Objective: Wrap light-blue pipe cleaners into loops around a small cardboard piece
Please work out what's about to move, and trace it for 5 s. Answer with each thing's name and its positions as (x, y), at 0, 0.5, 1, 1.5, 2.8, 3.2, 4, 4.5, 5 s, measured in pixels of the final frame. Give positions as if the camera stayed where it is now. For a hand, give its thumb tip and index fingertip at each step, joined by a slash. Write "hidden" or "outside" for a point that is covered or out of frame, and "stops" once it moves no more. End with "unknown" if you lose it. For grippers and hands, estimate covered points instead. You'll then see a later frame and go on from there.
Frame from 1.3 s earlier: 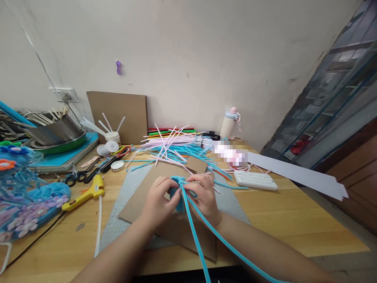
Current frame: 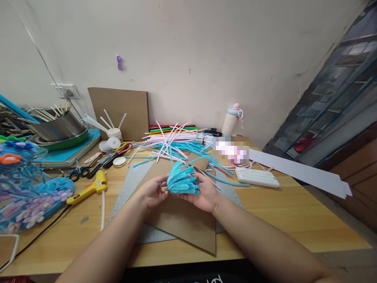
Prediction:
light-blue looped pipe cleaner fan: (182, 180) (173, 189) (173, 186) (168, 188) (161, 187) (159, 193) (156, 194) (137, 189) (138, 189)
small cardboard piece: (198, 161) (198, 161) (198, 161) (198, 161) (198, 161) (197, 161) (193, 191) (192, 191) (188, 194)
left hand: (171, 175)/(168, 180) (168, 175)/(166, 171) (164, 173)/(164, 168) (170, 174)/(172, 170) (163, 170)/(165, 170) (173, 179)/(176, 178) (167, 174)/(169, 177) (159, 169)/(162, 164) (208, 201)/(209, 201)
right hand: (190, 173)/(184, 176) (188, 176)/(187, 167) (188, 178)/(188, 167) (185, 186)/(180, 186) (249, 230)/(240, 223) (199, 166)/(206, 165) (201, 172)/(199, 171) (210, 163)/(209, 163) (204, 156)/(203, 157)

